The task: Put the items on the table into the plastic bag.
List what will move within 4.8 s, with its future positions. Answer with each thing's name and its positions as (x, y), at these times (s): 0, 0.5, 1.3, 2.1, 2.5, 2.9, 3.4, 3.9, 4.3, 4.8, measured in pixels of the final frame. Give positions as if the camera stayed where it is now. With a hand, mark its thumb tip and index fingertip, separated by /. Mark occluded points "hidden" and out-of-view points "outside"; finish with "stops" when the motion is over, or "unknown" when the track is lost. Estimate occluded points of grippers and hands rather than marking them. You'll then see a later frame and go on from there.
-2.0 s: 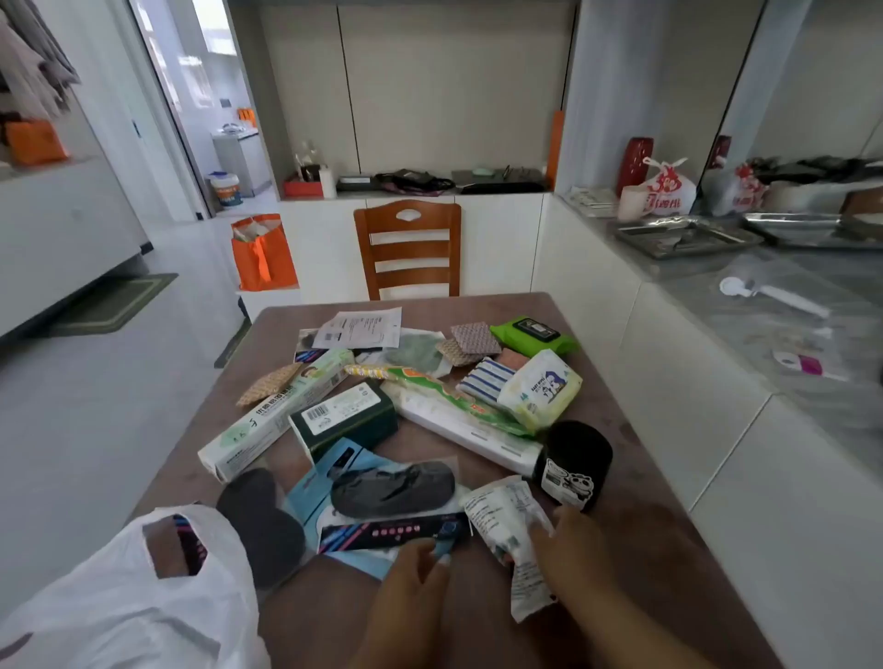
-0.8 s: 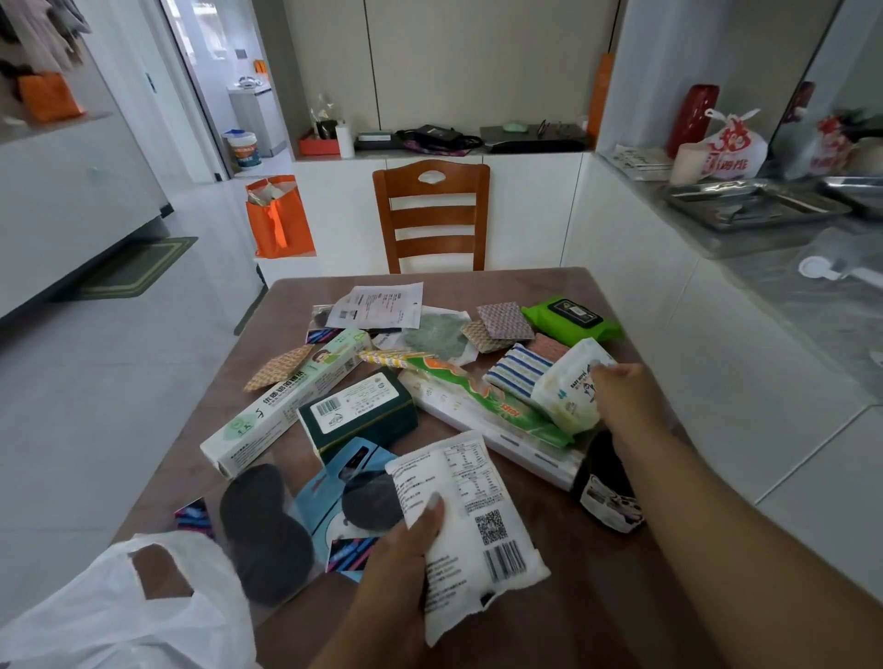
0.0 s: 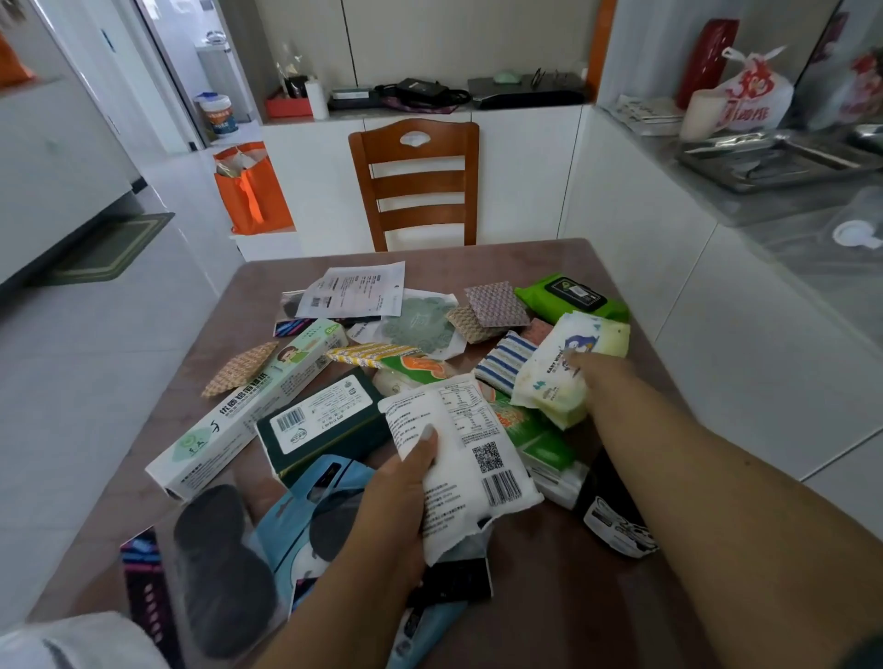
white packet with QR code: (459, 462) (394, 594) outside hidden hidden hidden hidden hidden hidden hidden
white and yellow baby wipes pack: (570, 366) (449, 513) outside outside stops
green disposable gloves packet: (510, 414) (510, 414) (510, 414) (510, 414) (510, 414) (398, 352) (281, 451) (275, 578) (307, 574) outside
packaged black eye mask: (331, 531) (331, 531) (331, 531) (331, 531) (331, 531) (331, 531) (419, 554) (448, 464) (397, 537) (321, 646)
light blue face mask packet: (306, 513) (306, 513) (306, 513) (306, 513) (306, 513) (306, 513) (306, 513) (450, 571) (314, 488) (389, 560)
left hand: (440, 432)/(459, 443) (348, 469)/(437, 478) outside outside/(43, 594) (247, 331)/(273, 378) (374, 340)/(404, 385) (251, 369)/(260, 370) (229, 460)/(256, 477) (237, 471)/(338, 491) (353, 561)/(355, 535)
right hand: (553, 351)/(575, 361) (448, 476)/(420, 485) outside (228, 576)/(229, 596) (391, 394)/(417, 373) (429, 376)/(431, 391) (435, 497)/(473, 505) (464, 438)/(479, 432) (331, 587)/(322, 551) (413, 506)/(413, 510)

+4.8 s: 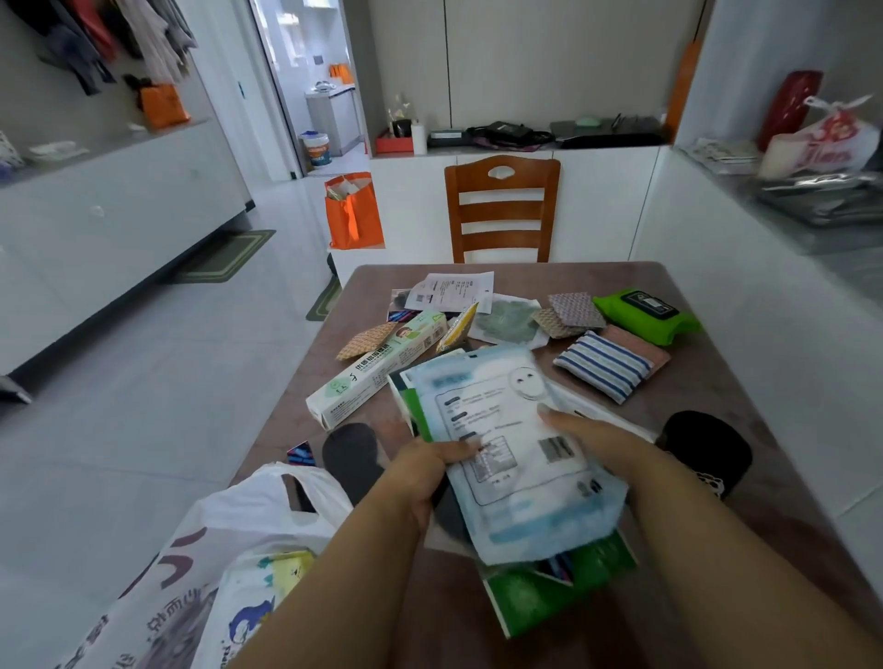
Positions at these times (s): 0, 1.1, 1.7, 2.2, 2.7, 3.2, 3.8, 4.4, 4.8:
green disposable gloves packet: (545, 579) (324, 358) (352, 398) (486, 500) (524, 438) (507, 373) (474, 359) (519, 408) (556, 417)
packaged black eye mask: (453, 513) (249, 391) (281, 398) (495, 485) (534, 420) (510, 350) (516, 368) (523, 386) hidden
light blue face mask packet: (513, 448) (247, 339) (280, 343) (471, 455) (516, 395) (505, 331) (484, 327) (516, 371) (534, 283)
packaged black eye mask: (352, 459) (352, 459) (441, 394) (464, 380) (517, 330) (512, 295) (504, 302) (520, 328) hidden
flat white printed pouch: (451, 291) (451, 291) (451, 291) (451, 291) (451, 291) (451, 291) (451, 291) (478, 207) (501, 385)
packaged black eye mask: (400, 305) (400, 305) (400, 305) (400, 305) (400, 305) (400, 305) (435, 316) (419, 207) (536, 313)
left hand: (481, 454)/(481, 439) (236, 345)/(244, 336) (279, 349)/(280, 349) (411, 337)/(445, 366) (499, 331)/(498, 339) (426, 273)/(420, 288) (429, 296)/(406, 304) (428, 207)/(437, 188) (489, 312)/(487, 320)
right hand: (530, 417)/(520, 434) (384, 446)/(397, 463) (477, 388)/(478, 386) (483, 379)/(492, 386) (533, 334)/(522, 340) (532, 303)/(529, 308) (524, 305)/(522, 308) (537, 325)/(526, 334) (527, 326)/(519, 341)

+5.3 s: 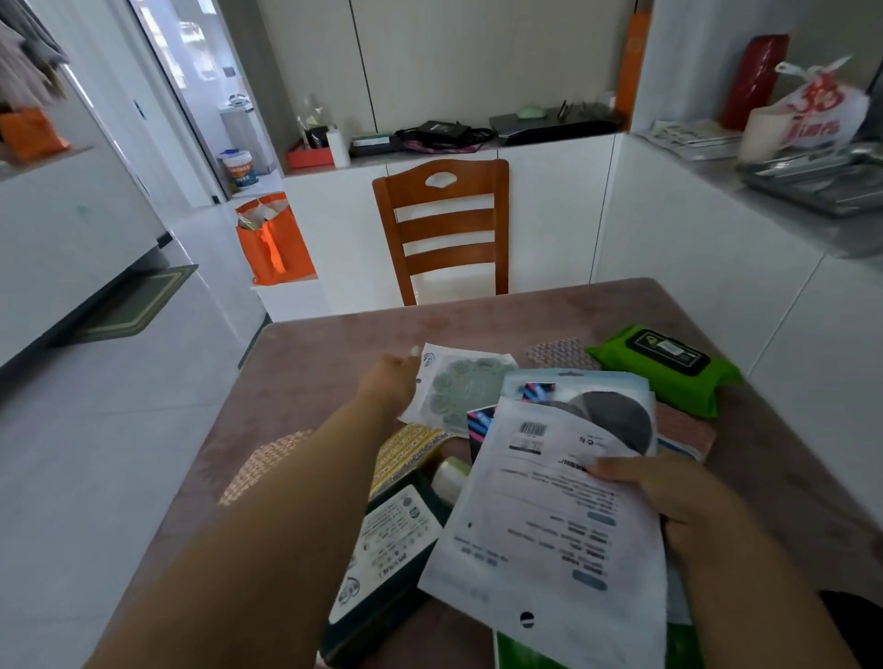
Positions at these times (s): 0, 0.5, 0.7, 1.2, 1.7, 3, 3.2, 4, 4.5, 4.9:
green disposable gloves packet: (531, 654) (617, 631) (652, 621) (573, 640) (652, 668) hidden hidden hidden hidden hidden
light blue face mask packet: (579, 382) (559, 383) (562, 389) (589, 382) (621, 374) hidden hidden hidden hidden outside
flat white printed pouch: (552, 531) (535, 520) (532, 521) (523, 548) (524, 587) hidden hidden hidden hidden hidden
packaged green flower-shaped mat: (462, 389) (467, 388) (462, 366) (550, 416) (571, 471) hidden hidden hidden hidden hidden
left hand: (410, 352)/(415, 378) (433, 388)/(417, 386) (422, 341)/(425, 355) (459, 374)/(462, 381) (441, 387)/(451, 431) unknown
right hand: (576, 477)/(579, 470) (568, 466)/(561, 463) (572, 458)/(562, 461) (677, 423)/(605, 419) (602, 472)/(601, 454) unknown

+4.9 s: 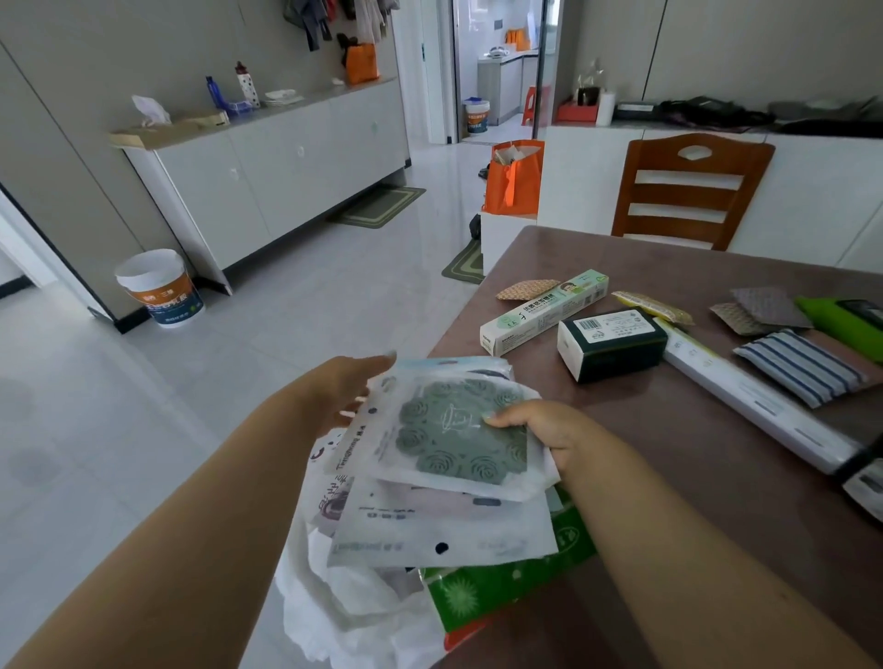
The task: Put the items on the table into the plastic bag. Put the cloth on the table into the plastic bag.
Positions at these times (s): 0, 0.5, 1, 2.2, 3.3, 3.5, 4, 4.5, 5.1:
white plastic shopping bag: (359, 600) (359, 600) (359, 600) (359, 600) (370, 615) (371, 595) (397, 566) (430, 510) (592, 433)
green disposable gloves packet: (504, 577) (502, 588) (499, 511) (479, 580) (419, 563) (413, 564) (429, 516) (451, 500) hidden
light blue face mask packet: (448, 367) (448, 368) hidden (456, 380) (473, 369) (460, 370) (452, 410) (477, 398) (690, 405)
flat white printed pouch: (441, 524) (445, 530) (538, 398) (418, 544) (374, 535) (379, 519) (392, 480) hidden hidden
packaged green flower-shaped mat: (458, 432) (462, 442) (500, 348) (436, 460) (429, 447) (422, 449) (386, 444) (408, 423) (607, 367)
left hand: (395, 357)/(391, 390) (397, 383)/(409, 426) (315, 346)/(354, 385) (340, 392)/(368, 450) (354, 427)/(363, 501) (327, 377)/(368, 447) (319, 352)/(379, 410) (330, 315)/(400, 352) (487, 214)/(541, 255)
right hand: (482, 429)/(476, 427) (488, 441)/(477, 434) (489, 362)/(474, 371) (459, 448)/(466, 442) (444, 440)/(470, 429) (429, 440)/(459, 425) (514, 368)/(521, 384) (551, 323)/(545, 325) (836, 258)/(835, 278)

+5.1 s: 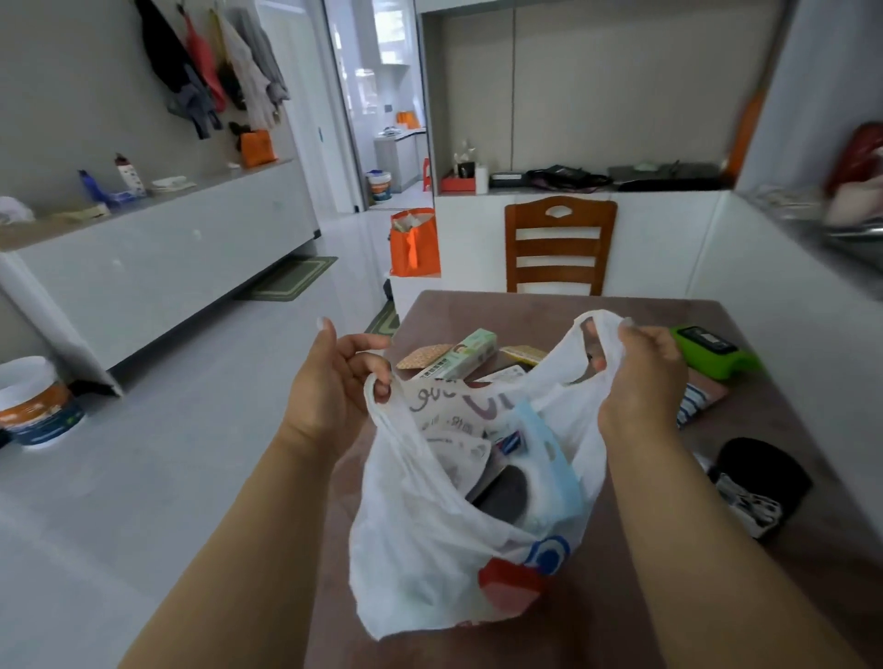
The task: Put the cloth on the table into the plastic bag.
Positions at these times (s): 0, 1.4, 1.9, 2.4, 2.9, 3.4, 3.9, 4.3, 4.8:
white plastic shopping bag: (462, 517) (587, 407) stops
light blue face mask packet: (545, 469) (556, 491) stops
packaged green flower-shaped mat: (453, 455) (471, 443) stops
yellow striped scouring cloth: (524, 355) (524, 355) (524, 355) (542, 349) (543, 337) (578, 357) (567, 356) (565, 357) (556, 352)
purple scouring cloth: (625, 342) (625, 342) (625, 342) (600, 351) (583, 315) (589, 335) (574, 332) (569, 332) (560, 325)
brown scouring cloth: (601, 357) (601, 357) (601, 357) (601, 357) (554, 313) hidden hidden hidden hidden
pink scouring cloth: (678, 370) (678, 370) (678, 370) (678, 370) (678, 370) (678, 370) (644, 372) (644, 369) (642, 395)
blue striped scouring cloth: (693, 401) (693, 401) (693, 401) (693, 401) (693, 401) (693, 401) (693, 401) (693, 401) (604, 319)
left hand: (328, 317)/(388, 348) (551, 234)/(528, 289) unknown
right hand: (628, 320)/(627, 338) (595, 215)/(566, 276) unknown

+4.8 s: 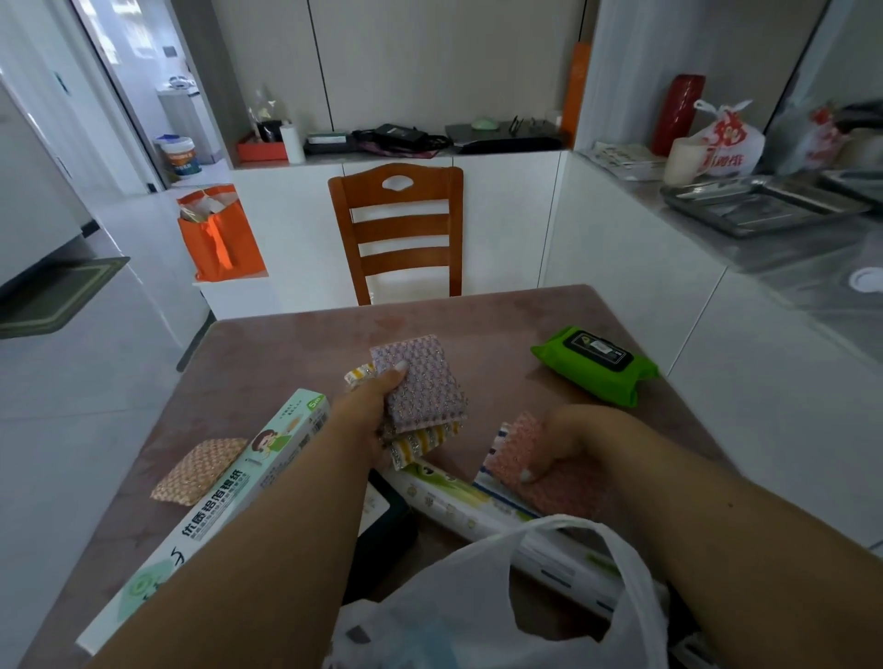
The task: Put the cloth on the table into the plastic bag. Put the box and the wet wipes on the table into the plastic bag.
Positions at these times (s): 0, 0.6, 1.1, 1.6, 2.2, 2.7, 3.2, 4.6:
white plastic shopping bag: (469, 614) (469, 614) (469, 614) (469, 614) (469, 614) outside outside (400, 640)
yellow striped scouring cloth: (418, 439) (401, 452) (359, 445) (339, 413) outside outside outside hidden
purple scouring cloth: (418, 382) (374, 383) (343, 376) (329, 334) (275, 536) outside hidden hidden
brown scouring cloth: hidden hidden (315, 401) (287, 359) outside hidden hidden hidden
pink scouring cloth: (549, 469) (425, 395) (345, 394) (340, 363) hidden hidden hidden hidden
blue striped scouring cloth: (497, 469) (387, 377) (345, 375) (342, 330) (308, 647) outside outside hidden
peach woven scouring cloth: (200, 470) hidden hidden (278, 359) hidden hidden hidden hidden
left hand: (413, 372)/(412, 383) (334, 333)/(397, 356) unknown
right hand: (516, 473)/(538, 440) (418, 358)/(414, 367) (384, 360)/(381, 368) (386, 324)/(374, 327) (408, 532)/(372, 476) outside outside (534, 355)/(509, 414)

